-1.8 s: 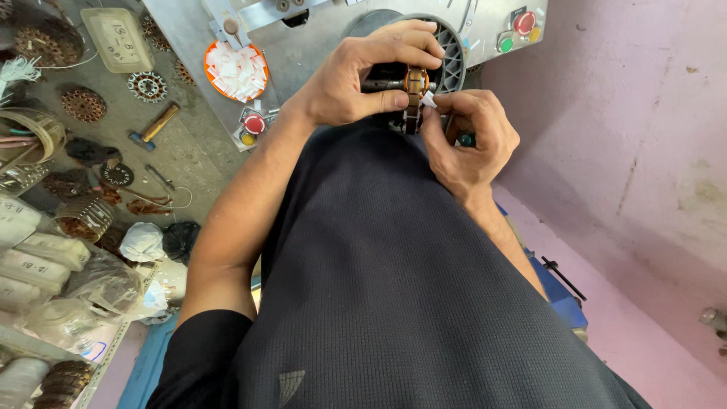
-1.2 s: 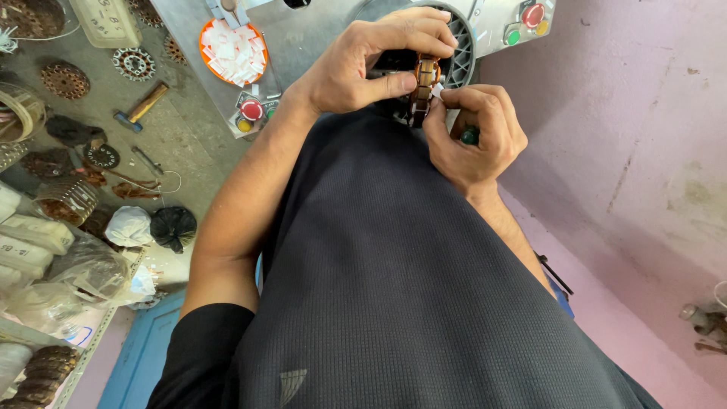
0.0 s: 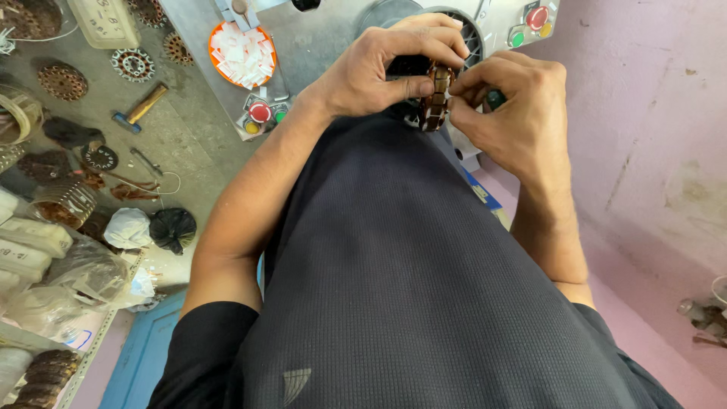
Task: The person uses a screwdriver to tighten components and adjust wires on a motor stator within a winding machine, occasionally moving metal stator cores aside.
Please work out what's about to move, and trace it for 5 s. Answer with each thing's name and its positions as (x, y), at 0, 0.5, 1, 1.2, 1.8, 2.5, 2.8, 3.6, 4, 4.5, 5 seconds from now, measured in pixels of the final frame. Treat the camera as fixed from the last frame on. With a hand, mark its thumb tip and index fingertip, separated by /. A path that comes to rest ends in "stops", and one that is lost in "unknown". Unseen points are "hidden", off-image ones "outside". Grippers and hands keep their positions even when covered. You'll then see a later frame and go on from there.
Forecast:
green-handled screwdriver: (493, 100) (491, 90) (509, 90) (508, 85) (499, 84) (496, 90) (493, 90) (496, 100) (498, 98) (505, 103) (551, 114)
small white insulation strip: (447, 96) (445, 98) (448, 98) (448, 98) (441, 101) hidden hidden (451, 87) (452, 89) (456, 95) (497, 88)
left hand: (436, 96)/(452, 66) (434, 99)/(450, 68) (427, 106)/(448, 68) (427, 113)/(449, 69) (421, 117)/(442, 74) (426, 113)/(445, 70) (433, 113)/(452, 67) (431, 102)/(459, 60) stops
right hand: (462, 98)/(462, 89) (454, 96)/(457, 89) (454, 102)/(458, 87) (453, 96)/(461, 86) (445, 93)/(453, 85) (442, 92)/(459, 81) (448, 93)/(466, 72) (450, 90)/(466, 82) (458, 91)/(471, 81) (460, 96)/(474, 85) (511, 85)/(518, 83)

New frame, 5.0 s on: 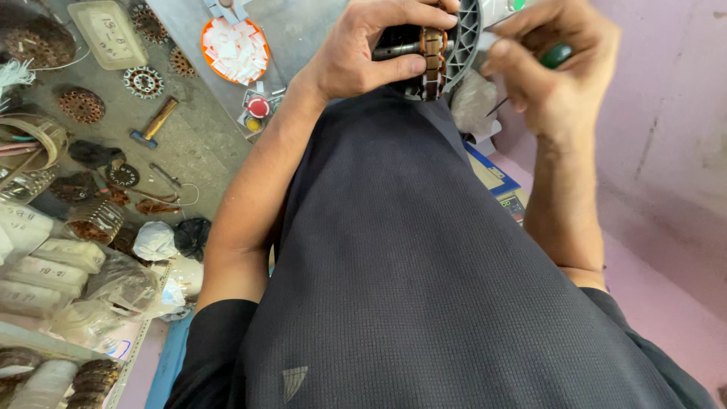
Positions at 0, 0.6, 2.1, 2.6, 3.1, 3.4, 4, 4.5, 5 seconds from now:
copper-wound stator with shaft: (432, 58) (433, 55) (426, 71) (430, 61) (429, 56) stops
green-handled screwdriver: (548, 61) (488, 97) (498, 38) (502, 48) (522, 40) (516, 41) (518, 39) (513, 27) (511, 32)
small white insulation strip: (486, 41) (448, 56) (441, 69) (443, 61) (440, 61) (438, 58) stops
left hand: (422, 66)/(448, 22) (427, 59)/(445, 21) (424, 92)/(443, 38) (425, 84)/(439, 27) (434, 97)/(441, 48) (436, 95)/(443, 38) (440, 96)/(444, 44) (441, 96)/(444, 40) (438, 94)/(444, 37)
right hand: (501, 36)/(508, 32) (453, 59)/(464, 51) (438, 67)/(454, 58) (465, 52)/(472, 17) (486, 52)/outside (476, 45)/outside (486, 50)/(603, 1) (473, 32)/outside (477, 40)/outside

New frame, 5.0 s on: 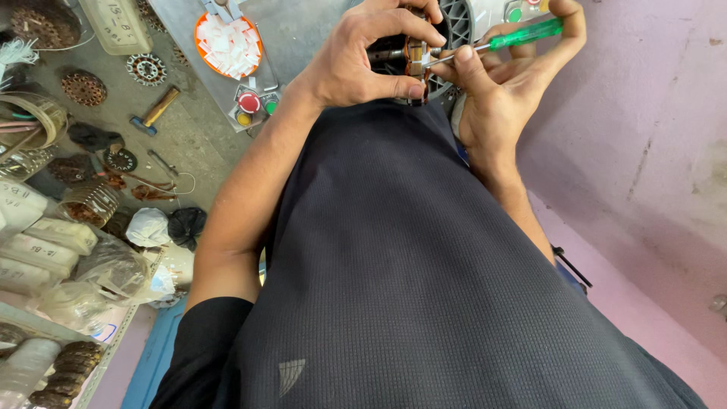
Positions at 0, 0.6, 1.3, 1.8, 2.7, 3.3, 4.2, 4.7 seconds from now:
copper-wound stator with shaft: (416, 61) (418, 64) (421, 71) (418, 81) (419, 68) (413, 52) (430, 52) (421, 37)
green-handled screwdriver: (496, 44) (495, 48) (497, 13) (470, 32) (476, 29) (474, 46) (466, 60) (462, 59)
left hand: (424, 100)/(431, 44) (425, 98)/(434, 47) (414, 102)/(434, 38) (407, 109)/(435, 42) (409, 90)/(427, 29) (400, 54)/(417, 10) (416, 71)/(427, 30) (419, 88)/(401, 60)
right hand: (463, 50)/(556, 6) (461, 49)/(557, 8) (442, 66)/(449, 51) (427, 67)/(447, 50) (431, 60)/(449, 42) (451, 44)/(460, 9) (439, 66)/(454, 51) (425, 60)/(438, 54)

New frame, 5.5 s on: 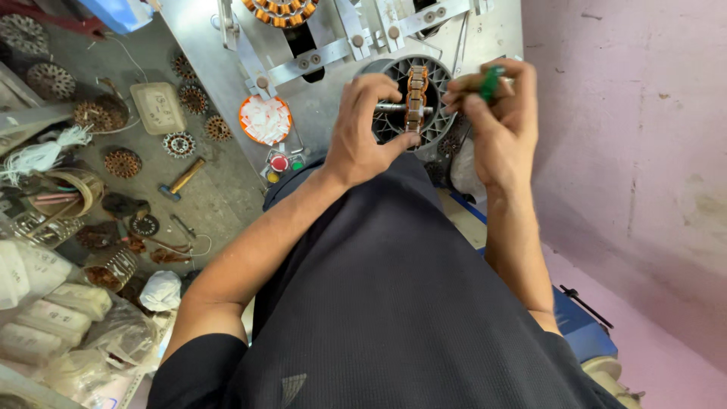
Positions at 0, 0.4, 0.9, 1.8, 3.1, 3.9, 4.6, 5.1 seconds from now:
green-handled screwdriver: (486, 87) (484, 92) (463, 101) (466, 103) (541, 120) (490, 103) (474, 94) (460, 126)
small white insulation strip: hidden hidden hidden (424, 113) (519, 100) hidden hidden hidden
left hand: (415, 136)/(397, 97) (404, 112)/(435, 80) (414, 116)/(433, 99) (419, 114)/(432, 98) (412, 114)/(438, 88) (419, 114)/(438, 86) (422, 119)/(433, 97) (422, 115)/(434, 93)
right hand: (469, 90)/(484, 68) (478, 80)/(530, 55) (433, 108)/(501, 76) (446, 96)/(458, 74) (517, 109)/(525, 101) (479, 96)/(529, 81) (461, 99)/(516, 57) (443, 119)/(482, 107)

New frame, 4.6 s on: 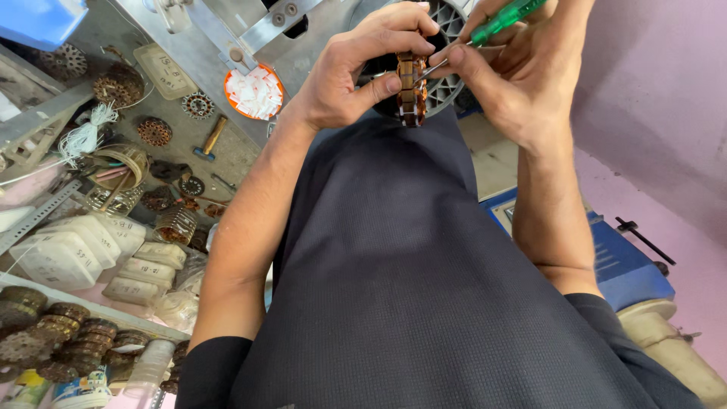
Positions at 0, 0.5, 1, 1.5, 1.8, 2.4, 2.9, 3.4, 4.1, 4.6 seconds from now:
copper-wound stator with shaft: (411, 82) (409, 80) (406, 61) stops
green-handled screwdriver: (479, 38) (453, 103) (537, 77) (503, 74) (511, 80) (507, 93) (458, 138) hidden hidden (463, 165)
small white insulation strip: hidden hidden hidden hidden hidden hidden (333, 98) hidden hidden (407, 138)
left hand: (408, 87)/(422, 51) (407, 83)/(422, 45) (317, 54)/(312, 38) (267, 103)/(256, 90) (277, 118)/(277, 114) (298, 115)/(296, 115) (328, 102)/(315, 96) (377, 135)/(369, 124) (389, 139)/(383, 128) (394, 144)/(394, 130)
right hand: (462, 48)/outside (434, 86)/(475, 81) (532, 50)/(554, 25) (485, 60)/(480, 54) (494, 65)/(488, 59) (490, 80)/(483, 71) (421, 126)/(414, 113) (400, 114)/(403, 99) (407, 123)/(410, 123) (412, 140)/(418, 126)

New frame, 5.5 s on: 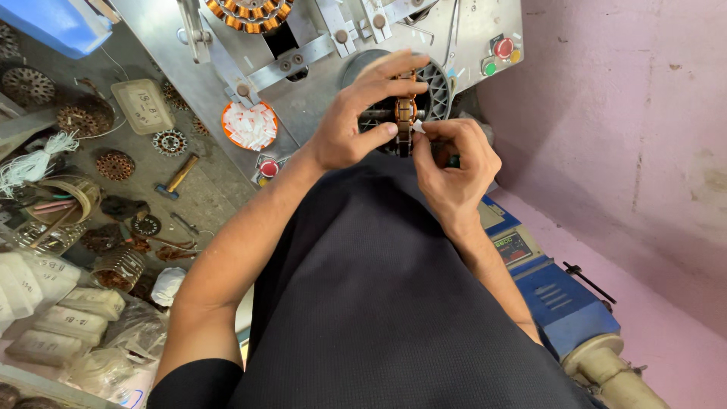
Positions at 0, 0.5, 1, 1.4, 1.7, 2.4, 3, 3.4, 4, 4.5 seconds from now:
green-handled screwdriver: (453, 161) (445, 161) (464, 110) (462, 109) (464, 108) (501, 102) (460, 152) (440, 165) (462, 118) (433, 138)
small white insulation strip: (419, 126) (414, 124) (415, 122) hidden hidden hidden hidden hidden (407, 111) hidden
left hand: (394, 132)/(422, 90) (396, 132)/(416, 108) (400, 120)/(417, 103) (399, 141)/(416, 106) (400, 139)/(414, 105) (410, 168)/(417, 59) (397, 135)/(413, 74) (393, 130)/(408, 103) (394, 121)/(407, 102) (396, 124)/(410, 104)
right hand: (423, 130)/(430, 128) (417, 129)/(423, 126) (418, 132)/(424, 118) (417, 126)/(424, 113) (415, 125)/(422, 111) (523, 98)/(532, 87) (438, 143)/(511, 154) (423, 145)/(462, 185) (444, 112)/(497, 108) (423, 130)/(446, 129)

